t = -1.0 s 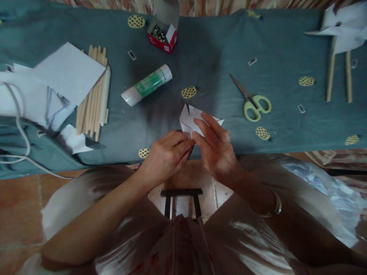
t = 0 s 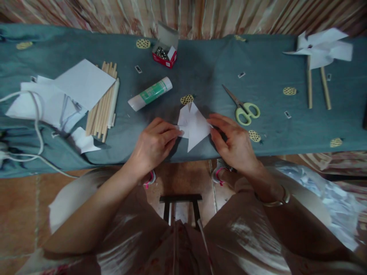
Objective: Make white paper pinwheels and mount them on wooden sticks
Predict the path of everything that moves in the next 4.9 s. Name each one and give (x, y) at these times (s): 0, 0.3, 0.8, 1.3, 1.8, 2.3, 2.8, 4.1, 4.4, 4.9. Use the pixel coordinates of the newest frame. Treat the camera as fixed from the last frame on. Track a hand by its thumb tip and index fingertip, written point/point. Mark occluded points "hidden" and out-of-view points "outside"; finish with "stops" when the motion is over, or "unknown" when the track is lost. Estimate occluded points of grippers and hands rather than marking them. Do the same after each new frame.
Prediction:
left hand: (177, 136)/(182, 134) (194, 146)/(194, 136) (199, 145)/(197, 143) (196, 152)/(196, 151) stops
right hand: (213, 131)/(203, 124) (214, 133)/(203, 128) (217, 136)/(206, 132) (209, 148)/(204, 144) (211, 145)/(202, 145) (204, 143)/(200, 146) (200, 138)/(199, 144) (199, 135)/(197, 141) (198, 136)/(196, 141) (199, 137)/(196, 138)

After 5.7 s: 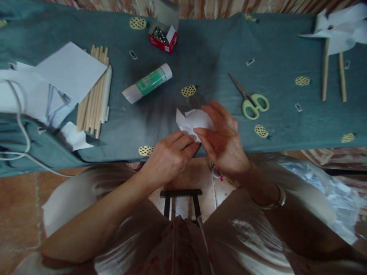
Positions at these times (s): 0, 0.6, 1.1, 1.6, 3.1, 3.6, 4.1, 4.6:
white folded paper pinwheel: (193, 124) (194, 123) (191, 122) (197, 124) (204, 129) stops
green and white glue stick: (150, 82) (150, 82) (150, 82) (150, 82) (150, 84) (169, 80) (214, 108) (230, 104)
white glue stick cap: (131, 94) (131, 94) (131, 94) (131, 94) (132, 96) (148, 102) (185, 122) (158, 107)
left hand: (197, 149)/(198, 147) (195, 148)/(196, 148) (195, 149)/(195, 149) (196, 148)/(196, 146) (143, 101)/(132, 80) (162, 93)/(162, 91) (197, 118)/(193, 115) (165, 110)/(167, 99)
right hand: (201, 135)/(194, 137) (200, 138)/(191, 136) (198, 139)/(188, 136) (211, 139)/(197, 130) (214, 112)/(208, 91) (208, 104)/(207, 85) (225, 98)/(215, 105) (246, 90)/(233, 100)

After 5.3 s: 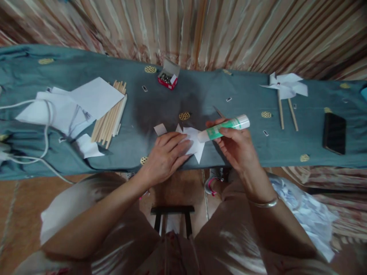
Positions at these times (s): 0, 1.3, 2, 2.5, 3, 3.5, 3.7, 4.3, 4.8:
green and white glue stick: (225, 128) (206, 128) (194, 131) (192, 127) (194, 126) stops
left hand: (187, 157)/(190, 144) (190, 168)/(190, 152) (192, 169)/(191, 151) stops
right hand: (218, 129)/(220, 125) (190, 136)/(196, 137) (183, 141)/(194, 140) (180, 141)/(191, 136) (181, 141)/(192, 137) (183, 138)/(190, 133) (185, 138)/(191, 135) (186, 140)/(192, 136) (184, 141)/(190, 138)

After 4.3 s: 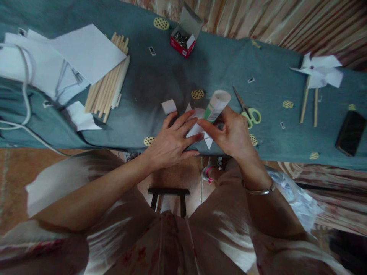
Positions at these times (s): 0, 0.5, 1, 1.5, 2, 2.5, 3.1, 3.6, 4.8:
white folded paper pinwheel: (197, 125) (197, 126) (198, 125) (196, 126) (196, 127) (197, 126) (203, 126) (207, 125) (207, 125)
green and white glue stick: (215, 107) (213, 107) (224, 103) (214, 104) (211, 109) (211, 113) (244, 95) (249, 90) (215, 100)
white glue stick cap: (169, 107) (169, 107) (169, 107) (169, 107) (169, 107) (169, 107) (169, 107) (169, 107) (183, 107)
left hand: (198, 153)/(202, 137) (197, 152)/(202, 137) (197, 153)/(203, 138) (197, 154)/(201, 138) (197, 154)/(202, 137) (197, 153)/(201, 138) (198, 153)/(203, 139) (177, 117)/(171, 91) (187, 116)/(184, 103)
right hand: (198, 121)/(204, 117) (196, 122)/(202, 120) (203, 114)/(209, 114) (194, 117)/(204, 116) (194, 122)/(202, 119) (196, 124)/(202, 120) (229, 95)/(227, 106) (249, 85)/(241, 92) (218, 97)/(216, 99)

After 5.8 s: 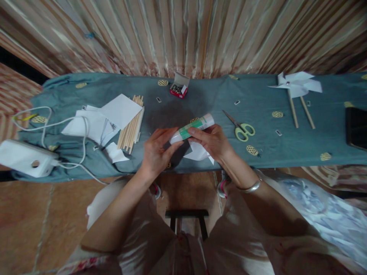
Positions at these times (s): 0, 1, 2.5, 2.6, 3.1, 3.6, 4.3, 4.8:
white folded paper pinwheel: (199, 151) (203, 145) (202, 142) (202, 142) (202, 143) (201, 143) (203, 144) (201, 142)
green and white glue stick: (194, 128) (171, 126) stops
white glue stick cap: (175, 137) (159, 135) stops
left hand: (184, 142)/(180, 131) (193, 160)/(195, 147) (200, 162)/(205, 157) (200, 162)/(205, 157) (201, 161)/(206, 157) (201, 161)/(206, 158) (200, 159)/(204, 157) (192, 154)/(195, 150)
right hand: (187, 129)/(188, 130) (211, 157)/(206, 152) (206, 152)/(206, 152) (205, 152)/(205, 152) (206, 153)/(202, 151) (206, 154)/(200, 151) (217, 148)/(206, 141) (219, 147)/(208, 142)

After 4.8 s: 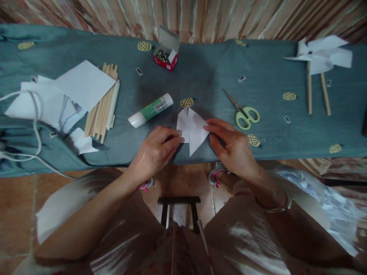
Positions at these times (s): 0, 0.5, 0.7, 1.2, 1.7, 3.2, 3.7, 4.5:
white folded paper pinwheel: (192, 130) (188, 134) (186, 137) (183, 136) (182, 136) (181, 136) (183, 135) (188, 136)
left hand: (180, 145)/(183, 140) (177, 144)/(181, 139) (176, 145)/(182, 140) (182, 161)/(189, 154) (183, 161)/(186, 157) (182, 159)/(187, 157) (181, 160)/(184, 160) (178, 153)/(182, 150)
right hand: (213, 137)/(201, 130) (207, 146)/(196, 139) (203, 147)/(194, 146) (192, 146)/(187, 133) (189, 146)/(186, 139) (186, 147)/(181, 141) (183, 151)/(173, 149) (210, 134)/(197, 122)

